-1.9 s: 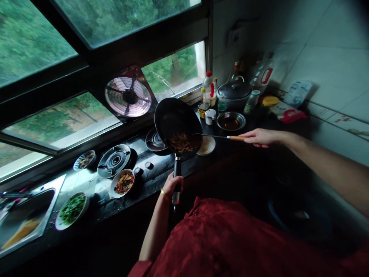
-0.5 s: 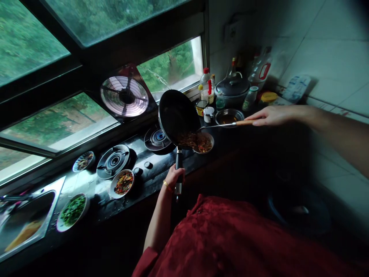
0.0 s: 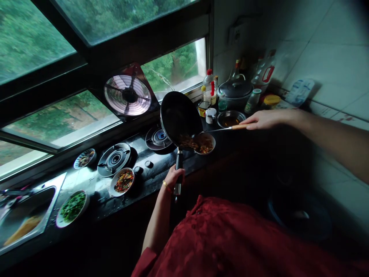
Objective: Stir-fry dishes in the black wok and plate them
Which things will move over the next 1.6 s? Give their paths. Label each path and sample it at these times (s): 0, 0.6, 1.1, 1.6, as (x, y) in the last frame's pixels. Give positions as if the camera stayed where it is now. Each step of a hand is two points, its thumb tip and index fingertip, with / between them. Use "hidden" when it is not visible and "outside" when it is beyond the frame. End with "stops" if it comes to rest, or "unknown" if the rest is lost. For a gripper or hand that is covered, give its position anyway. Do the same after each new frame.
metal spatula with wooden handle: (220, 129) (213, 129) (224, 131) (215, 134)
right hand: (246, 128)/(239, 127) (235, 131)/(228, 126) (255, 129)/(246, 125) (239, 137)/(232, 131)

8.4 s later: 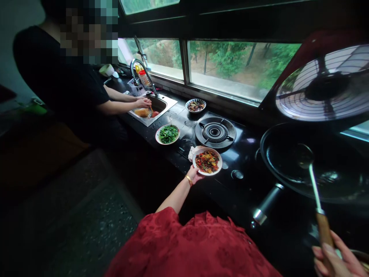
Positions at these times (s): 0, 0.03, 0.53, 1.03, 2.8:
metal spatula with wooden handle: (315, 192) (315, 193) (305, 181) (310, 185) (343, 198)
shallow white bowl for chili mix: (207, 161) (207, 161) (209, 165) (219, 162) (289, 153)
left hand: (202, 169)/(198, 164) (202, 169)/(198, 164) (202, 175)/(201, 167) (208, 169)/(210, 161) (289, 138)/(285, 133)
right hand: (316, 243)/(327, 229) (316, 243)/(327, 229) (302, 213)/(316, 205) (273, 201)/(264, 196) (352, 247)/(344, 227)

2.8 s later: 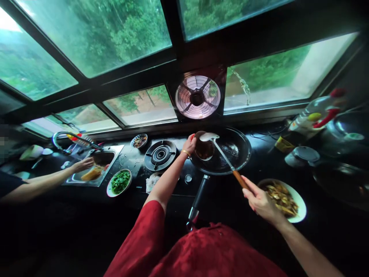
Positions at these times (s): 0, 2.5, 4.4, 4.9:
metal spatula with wooden handle: (227, 161) (235, 170) (223, 163) (223, 163)
shallow white bowl for chili mix: (203, 146) (198, 140) (176, 185) (184, 190)
white dish of green vegetables: (119, 182) (119, 182) (119, 182) (112, 186)
left hand: (195, 138)/(194, 135) (195, 134)/(194, 128) (157, 194)/(159, 194) (123, 196)/(127, 193)
right hand: (243, 190)/(242, 177) (267, 203)/(257, 186) unknown

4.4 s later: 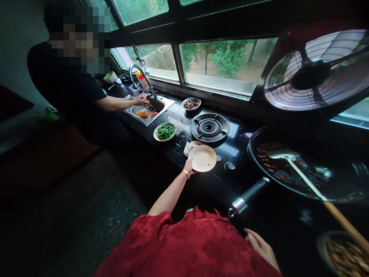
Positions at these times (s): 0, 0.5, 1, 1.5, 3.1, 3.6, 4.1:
shallow white bowl for chili mix: (202, 158) (202, 161) (203, 162) (204, 164) (164, 135) stops
white dish of green vegetables: (165, 132) (160, 128) (164, 119) (167, 114) stops
striped bowl of food: (191, 104) (191, 104) (191, 104) (191, 104) (191, 104) (187, 101) (183, 97)
crumpled white cloth: (189, 148) (189, 148) (189, 148) (191, 147) (153, 129) stops
left hand: (193, 158)/(193, 157) (163, 141)/(167, 141) (166, 129)/(169, 130) (186, 148)/(189, 143) (166, 136)/(169, 134) unknown

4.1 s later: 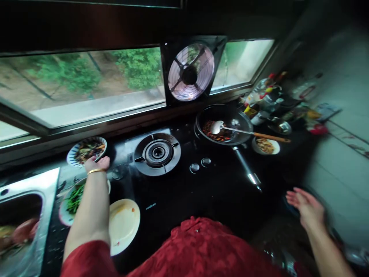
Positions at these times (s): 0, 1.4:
striped bowl of food: (87, 152) (144, 155)
left hand: (99, 157)/(106, 150) (257, 154)/(257, 159)
right hand: (296, 193)/(294, 190) (284, 133)/(274, 126)

